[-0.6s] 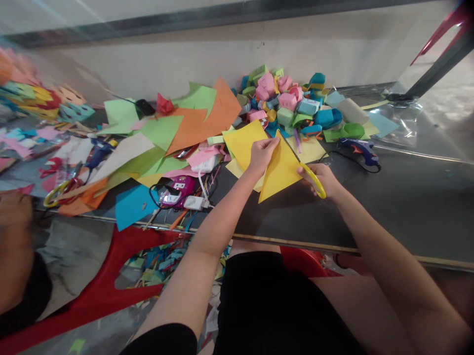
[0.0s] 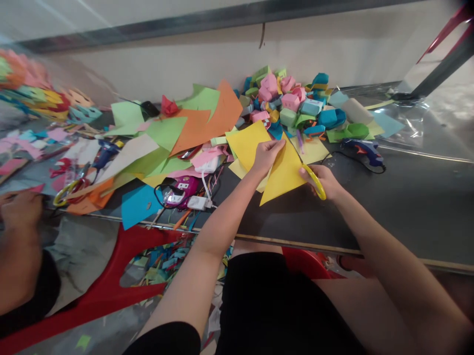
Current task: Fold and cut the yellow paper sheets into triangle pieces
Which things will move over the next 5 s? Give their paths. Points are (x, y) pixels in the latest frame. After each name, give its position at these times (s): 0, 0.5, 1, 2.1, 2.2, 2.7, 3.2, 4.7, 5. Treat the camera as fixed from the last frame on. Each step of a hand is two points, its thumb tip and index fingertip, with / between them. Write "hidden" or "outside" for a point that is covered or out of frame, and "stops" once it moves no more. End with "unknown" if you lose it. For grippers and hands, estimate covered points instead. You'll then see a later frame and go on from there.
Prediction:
folded yellow paper triangle: (284, 174) (286, 173) (287, 172) (287, 166) (286, 164) stops
scissors with yellow and red handles: (306, 170) (308, 169) (309, 166) (313, 160) (314, 160) (310, 165) (312, 168) stops
left hand: (291, 135)/(279, 153) (290, 135)/(281, 153) (289, 135)/(279, 152) (295, 140)/(275, 155) (291, 136)/(271, 154) (287, 132)/(266, 149) (288, 132)/(267, 151) stops
right hand: (293, 172)/(307, 180) (294, 169)/(309, 182) (298, 164)/(311, 179) (295, 163)/(311, 165) (297, 162)/(310, 166) (304, 167)/(305, 180) (302, 166)/(306, 182) (296, 168)/(312, 188) (295, 169)/(312, 188)

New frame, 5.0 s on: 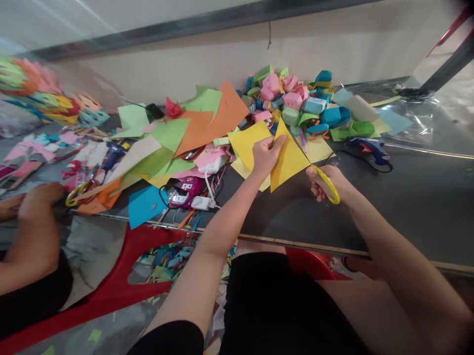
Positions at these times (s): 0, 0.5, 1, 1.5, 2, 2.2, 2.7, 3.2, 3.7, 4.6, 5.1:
left hand: (290, 133)/(271, 152) (289, 132)/(272, 151) (289, 133)/(273, 151) (285, 129)/(278, 148) (282, 127)/(276, 148) (287, 130)/(274, 151) (297, 134)/(276, 156) stops

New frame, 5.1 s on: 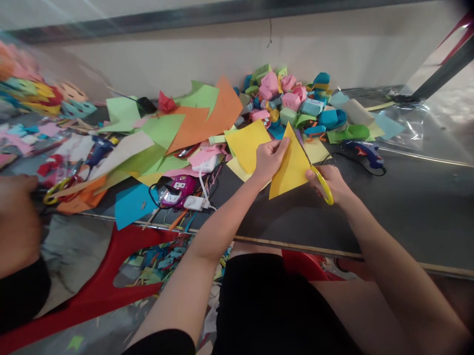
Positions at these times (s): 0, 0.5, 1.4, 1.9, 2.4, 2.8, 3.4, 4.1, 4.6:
folded yellow paper triangle: (291, 166) (291, 167) (290, 168) (285, 162) (266, 156) (259, 143) (302, 134) (308, 141) (308, 144)
scissors with yellow and red handles: (314, 170) (319, 163) (328, 153) (325, 159) (314, 166) (342, 172) (354, 175) stops
left hand: (293, 136)/(274, 158) (295, 137)/(274, 158) (293, 137)/(286, 151) (273, 141)/(273, 144) (267, 138)/(271, 140) (272, 145)/(280, 143) (284, 135)/(290, 151) (287, 140)/(285, 153) (283, 141)/(277, 162)

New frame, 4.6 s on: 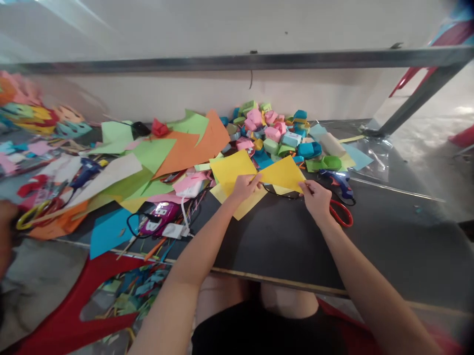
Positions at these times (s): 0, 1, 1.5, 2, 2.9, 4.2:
folded yellow paper triangle: (284, 175) (283, 171) (268, 182) (270, 189) (275, 202) (268, 207)
left hand: (261, 172)/(258, 190) (265, 180)/(263, 179) (263, 174)/(259, 185) (266, 179)/(254, 189) (273, 183)/(268, 187) (264, 174)/(257, 188)
right hand: (299, 181)/(298, 185) (302, 178)/(299, 181) (321, 183)/(308, 172) (294, 245)/(288, 207) (280, 202)/(284, 209) (279, 205)/(282, 211)

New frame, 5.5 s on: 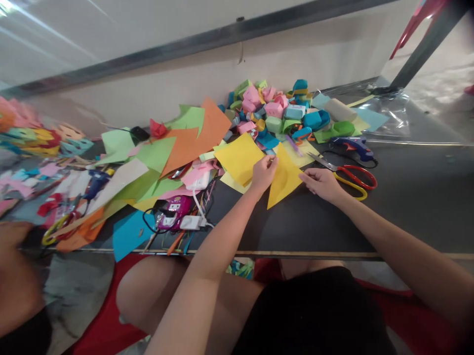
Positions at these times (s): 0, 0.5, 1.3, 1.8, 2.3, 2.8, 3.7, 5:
folded yellow paper triangle: (284, 177) (281, 178) (280, 173) (282, 177) (284, 179) (287, 178) (290, 179) (290, 190)
scissors with yellow and red handles: (338, 172) (338, 172) (338, 172) (335, 173) (328, 173) (317, 173) (321, 175) (310, 177)
left hand: (280, 157)/(276, 163) (276, 157)/(277, 161) (273, 153)/(274, 157) (276, 152)/(276, 161) (279, 155)/(278, 164) (280, 155)/(280, 163) (286, 151)/(280, 157) (281, 152)/(277, 144)
right hand: (296, 174)/(307, 185) (295, 176)/(306, 187) (306, 194)/(295, 186) (341, 182)/(348, 172) unknown

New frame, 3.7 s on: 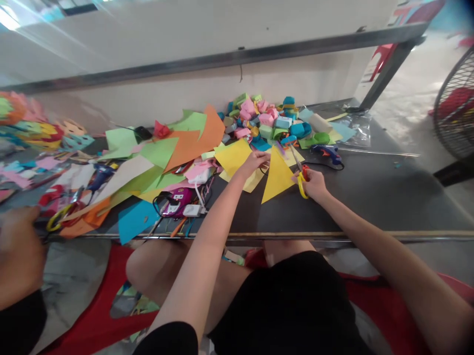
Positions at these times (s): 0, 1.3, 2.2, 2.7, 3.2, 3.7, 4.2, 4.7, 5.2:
scissors with yellow and red handles: (300, 173) (293, 174) (292, 171) (291, 171) (302, 164) (302, 163) (298, 167) (294, 170) (292, 170)
left hand: (275, 153)/(270, 159) (271, 154)/(268, 148) (212, 146)/(185, 144) (206, 146)/(174, 142) (210, 153)/(182, 140) (204, 152)/(180, 141) (268, 152)/(268, 156) (269, 154)/(269, 156) (265, 153)/(266, 154)

